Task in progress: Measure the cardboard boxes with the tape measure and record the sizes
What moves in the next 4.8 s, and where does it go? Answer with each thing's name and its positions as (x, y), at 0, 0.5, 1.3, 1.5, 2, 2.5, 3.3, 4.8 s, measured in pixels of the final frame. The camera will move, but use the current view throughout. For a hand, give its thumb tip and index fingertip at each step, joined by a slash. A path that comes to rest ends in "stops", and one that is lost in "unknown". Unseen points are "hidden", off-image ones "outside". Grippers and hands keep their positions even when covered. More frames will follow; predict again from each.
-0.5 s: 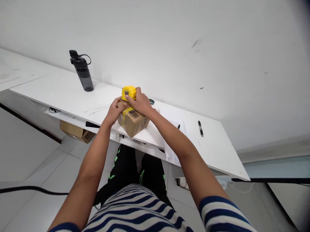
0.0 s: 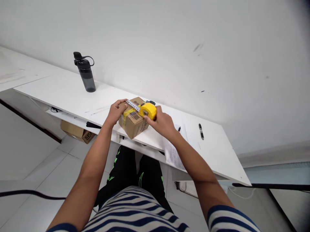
small cardboard box with yellow tape: (134, 119) (133, 118) (131, 125) (132, 126) (131, 122) (133, 123) hidden (127, 113)
yellow tape measure: (148, 111) (143, 108) (124, 107) (122, 107) (153, 112) (130, 107) (124, 99) (122, 99)
red pen: (179, 130) (179, 130) (179, 130) (179, 130) (179, 130) (179, 130) (179, 130) (198, 124)
left hand: (127, 105)/(127, 100) (127, 105)/(126, 100) (111, 115)/(113, 113) (119, 117)/(113, 107) (119, 115)/(117, 106) (121, 115)/(119, 106) unknown
right hand: (144, 117)/(151, 112) (139, 113)/(147, 109) (124, 113)/(127, 108) (123, 113)/(125, 108) (152, 119)/(155, 113) (131, 114)/(136, 109) (136, 104)/(132, 96) (191, 118)/(188, 122)

